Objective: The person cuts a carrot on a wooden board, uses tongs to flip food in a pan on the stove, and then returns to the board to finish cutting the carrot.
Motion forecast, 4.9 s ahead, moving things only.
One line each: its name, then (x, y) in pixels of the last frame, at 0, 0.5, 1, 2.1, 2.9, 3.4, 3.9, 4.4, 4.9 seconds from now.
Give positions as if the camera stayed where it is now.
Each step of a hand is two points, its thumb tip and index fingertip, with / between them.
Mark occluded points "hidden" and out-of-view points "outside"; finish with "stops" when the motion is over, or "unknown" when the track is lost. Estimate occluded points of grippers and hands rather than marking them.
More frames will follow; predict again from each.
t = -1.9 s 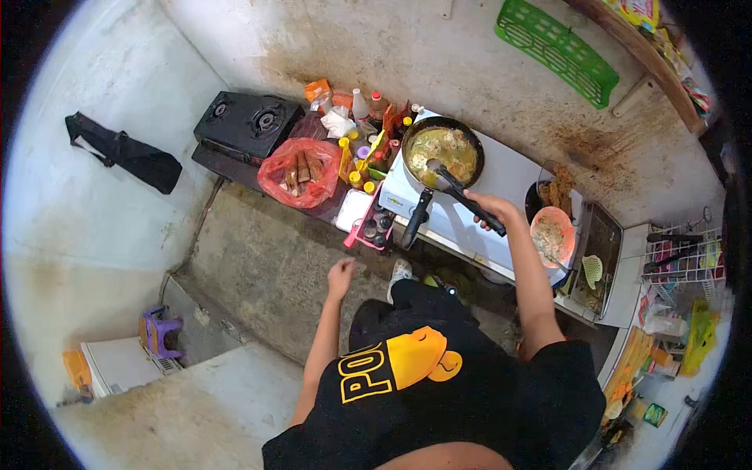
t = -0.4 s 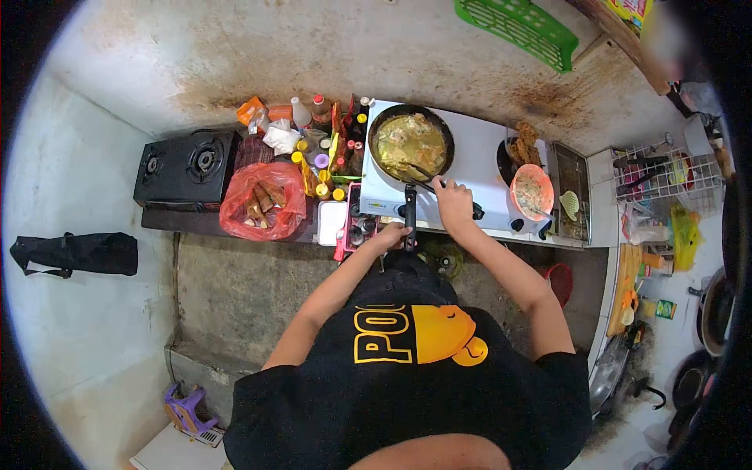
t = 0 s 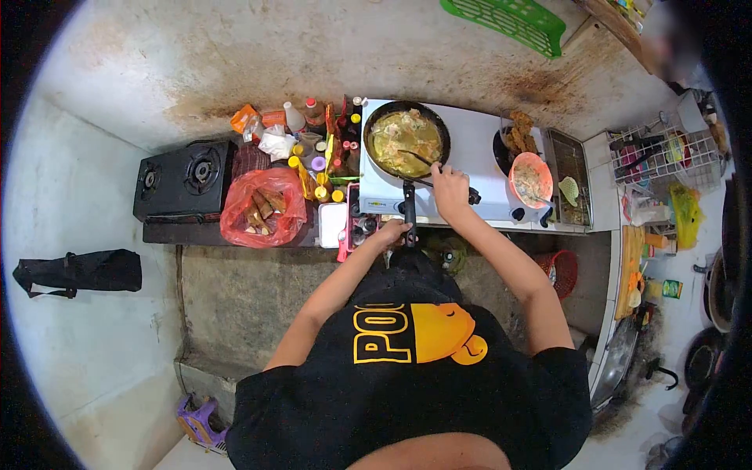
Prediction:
black kitchen tongs: (435, 179) (453, 191) (442, 189) (441, 183) (462, 174) (460, 172) (465, 147) (455, 144) (451, 138)
right hand: (440, 182)/(441, 169) (459, 170)/(449, 199) (443, 171)/(436, 195) (439, 166)/(436, 189) (465, 186)/(473, 179) (471, 178)/(472, 169) (474, 162)/(492, 161) (446, 136)/(460, 153) (447, 133)/(464, 148)

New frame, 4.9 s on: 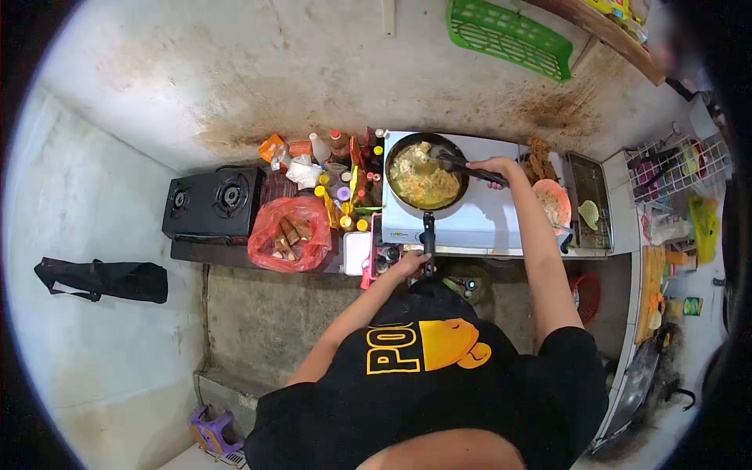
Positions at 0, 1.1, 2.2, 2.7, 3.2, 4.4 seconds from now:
black kitchen tongs: (468, 169) (455, 160) (464, 172) (460, 185) (448, 180) (429, 184)
right hand: (464, 165)/(481, 178) (460, 170)/(476, 181) (480, 184)/(483, 169) (458, 183)/(474, 198) (443, 178)/(458, 191) (434, 195)/(445, 189)

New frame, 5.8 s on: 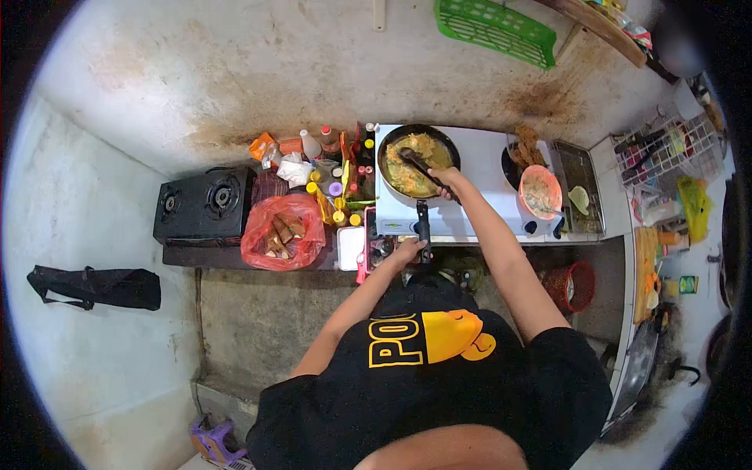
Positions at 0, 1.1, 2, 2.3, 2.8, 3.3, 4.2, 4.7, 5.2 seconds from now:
black kitchen tongs: (428, 173) (423, 171) (438, 167) (450, 165) (441, 161) (448, 163) (498, 185) (490, 187) (490, 222)
left hand: (427, 239)/(429, 247) (427, 239)/(429, 247) (426, 238)/(427, 245) (428, 236)/(429, 243) (427, 237)/(428, 244) (426, 239)/(428, 247) (420, 241)/(423, 248) (387, 255)/(394, 256) (366, 270)/(375, 271)
right hand: (426, 170)/(434, 182) (421, 170)/(431, 183) (436, 165)/(441, 178) (449, 165)/(455, 179) (440, 159)/(447, 172) (449, 162)/(456, 178) (486, 201)/(506, 207) (477, 197)/(507, 202) (478, 238)/(509, 235)

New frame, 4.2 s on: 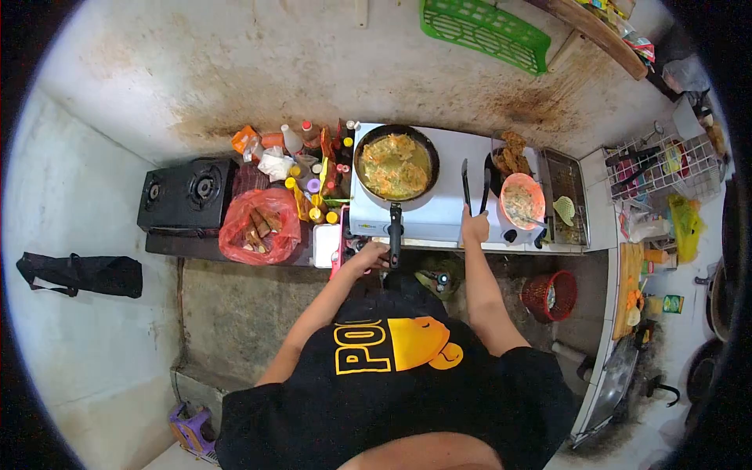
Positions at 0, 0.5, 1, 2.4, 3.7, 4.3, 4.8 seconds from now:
black kitchen tongs: (476, 192) (468, 193) (464, 229) (584, 337) (578, 225) (597, 231) (597, 231)
kitchen knife: hidden hidden hidden (610, 349) (610, 349) (614, 350) (631, 318)
left hand: (390, 245)/(394, 252) (356, 258)/(363, 259) (335, 271)/(345, 271) (565, 363)/(556, 350) (575, 237)/(575, 224) (632, 282)/(636, 278) (633, 280)/(633, 277)
right hand: (463, 207)/(485, 215) (454, 202)/(486, 209) (452, 245)/(485, 244) (580, 348)/(568, 343) (617, 347)/(623, 351) (613, 357)/(618, 357) (632, 325)/(636, 321)

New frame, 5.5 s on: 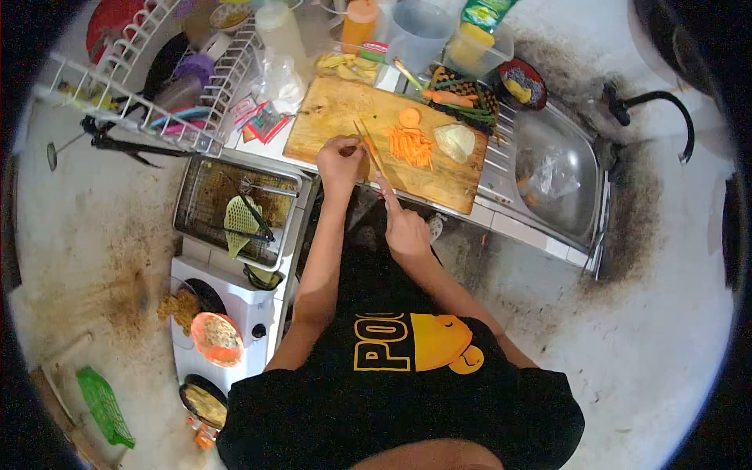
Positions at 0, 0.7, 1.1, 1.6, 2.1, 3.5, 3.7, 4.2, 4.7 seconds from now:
kitchen knife: (376, 164) (370, 145) (367, 143) (372, 151) (380, 152) (417, 199) (421, 193) (421, 195) (428, 194)
carrot chunk: (364, 146) (367, 144) (363, 144) hidden hidden (384, 167) stops
left hand: (362, 147)/(356, 141) (361, 148)/(357, 142) (363, 147)/(358, 142) (399, 90)/(397, 64) (383, 82)/(382, 70) (388, 172)/(380, 158) (381, 182)/(371, 165) (378, 197)/(388, 172) (374, 191)/(387, 172)
right hand: (390, 209)/(385, 176) (383, 183)/(379, 151) (377, 177)/(378, 144) (380, 175)/(377, 146) (387, 166)/(389, 142) (433, 234)/(431, 209) (438, 230)/(433, 205) (444, 226)/(433, 203) (458, 224)/(445, 204)

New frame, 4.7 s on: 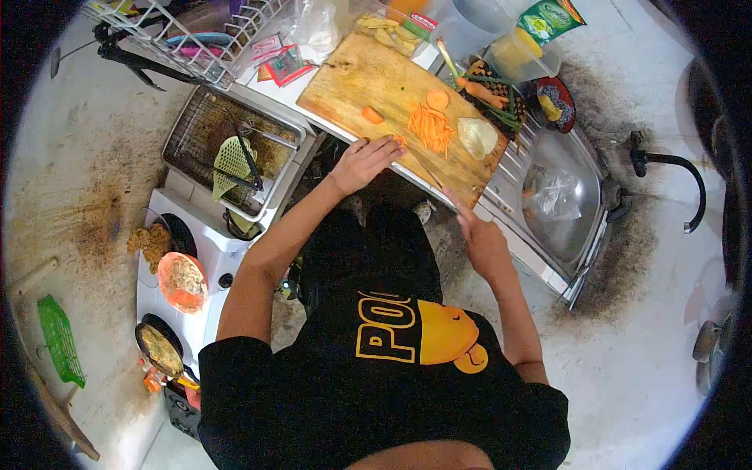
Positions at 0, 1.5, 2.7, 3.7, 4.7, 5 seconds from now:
kitchen knife: (437, 181) (445, 185) (429, 169) (427, 174) (429, 174) (447, 168)
left hand: (382, 163)/(402, 147) (382, 164)/(396, 148) (381, 165)/(394, 149) (380, 168)/(393, 149) (390, 177)/(407, 155) (396, 176)/(411, 149)
right hand: (461, 220)/(453, 195) (473, 209)/(458, 183) (464, 196)/(450, 177) (457, 198)/(441, 174) (453, 199)/(443, 186) (466, 205)/(461, 183)

